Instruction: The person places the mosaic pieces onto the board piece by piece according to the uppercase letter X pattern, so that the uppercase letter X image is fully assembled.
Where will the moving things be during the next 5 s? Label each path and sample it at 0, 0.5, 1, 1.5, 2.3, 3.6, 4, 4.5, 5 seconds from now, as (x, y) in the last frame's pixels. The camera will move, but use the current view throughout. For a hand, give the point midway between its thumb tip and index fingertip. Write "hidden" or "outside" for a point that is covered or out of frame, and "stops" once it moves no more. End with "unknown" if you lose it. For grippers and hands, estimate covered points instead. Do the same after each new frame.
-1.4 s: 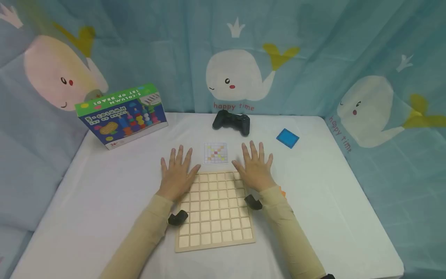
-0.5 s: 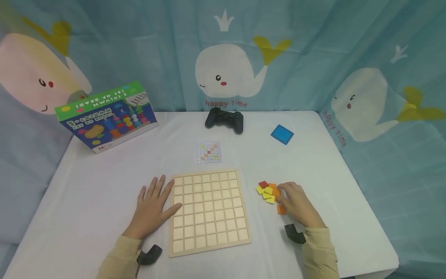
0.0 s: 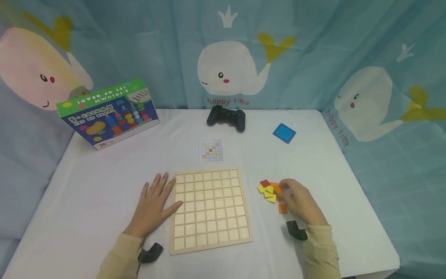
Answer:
orange square tile: (278, 189) (220, 182) (187, 185) stops
orange square tile: (283, 208) (283, 208) (283, 208) (283, 208) hidden (283, 213) (272, 190) (235, 181) (225, 183)
right hand: (275, 191) (219, 187) (183, 189) (182, 190) (230, 200) (278, 215) (268, 194) (229, 183) (221, 185)

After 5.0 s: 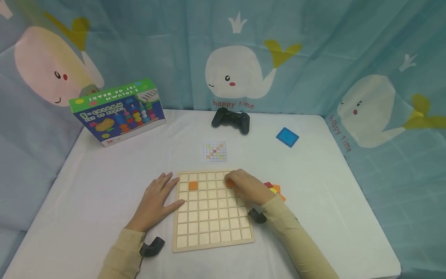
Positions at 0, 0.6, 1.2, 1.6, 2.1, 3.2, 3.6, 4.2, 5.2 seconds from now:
orange square tile: (282, 198) (282, 198) (282, 198) (281, 197) (281, 198) (237, 191) (207, 192) (202, 194) (203, 195)
right hand: (225, 185) (225, 189) (255, 188) (278, 199) (278, 202) (237, 198) (205, 196) (198, 197) (202, 192)

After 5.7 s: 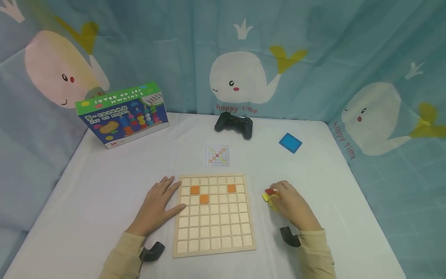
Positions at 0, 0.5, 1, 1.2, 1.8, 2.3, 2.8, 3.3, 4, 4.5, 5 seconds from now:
orange square tile: (279, 194) (279, 194) (280, 195) (285, 197) (262, 190) (223, 197) stops
right hand: (267, 195) (274, 199) (277, 199) (283, 200) (261, 195) (222, 201) (219, 201) (219, 201) (257, 198) (267, 194) (264, 193)

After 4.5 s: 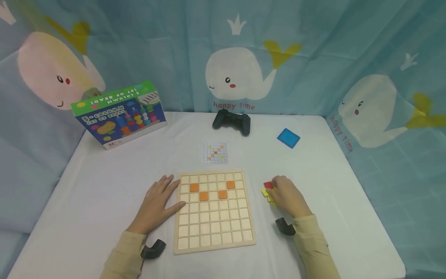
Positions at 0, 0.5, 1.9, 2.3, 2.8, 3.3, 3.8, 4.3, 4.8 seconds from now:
red square tile: (268, 185) (266, 184) (218, 203) (214, 205) stops
right hand: (266, 189) (263, 189) (215, 208) (210, 210) (208, 210) (208, 209) (220, 203) (270, 194) (274, 198)

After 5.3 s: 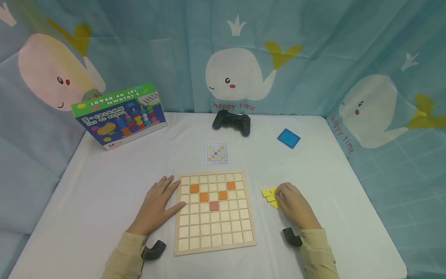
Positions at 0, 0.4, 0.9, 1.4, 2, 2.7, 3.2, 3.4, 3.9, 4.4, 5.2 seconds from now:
yellow square tile: (274, 190) (274, 190) (260, 187) (220, 209) (204, 217) stops
yellow square tile: (275, 205) (275, 205) (275, 205) (275, 205) (275, 205) (275, 205) (274, 205) (274, 205) (274, 205) (275, 205) (252, 206)
right hand: (273, 198) (273, 196) (259, 195) (219, 215) (201, 219) (204, 217) (247, 201) (265, 200) (273, 209) (274, 210) (253, 214)

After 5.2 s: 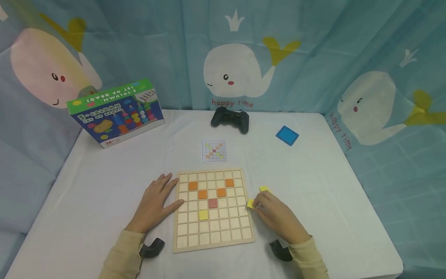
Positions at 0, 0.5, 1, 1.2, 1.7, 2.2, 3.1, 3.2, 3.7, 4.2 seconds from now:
yellow square tile: (251, 204) (227, 211) stops
right hand: (252, 211) (226, 216) (221, 217) (220, 217) (218, 218) (240, 203) (265, 197) (265, 197) (270, 198) (271, 203)

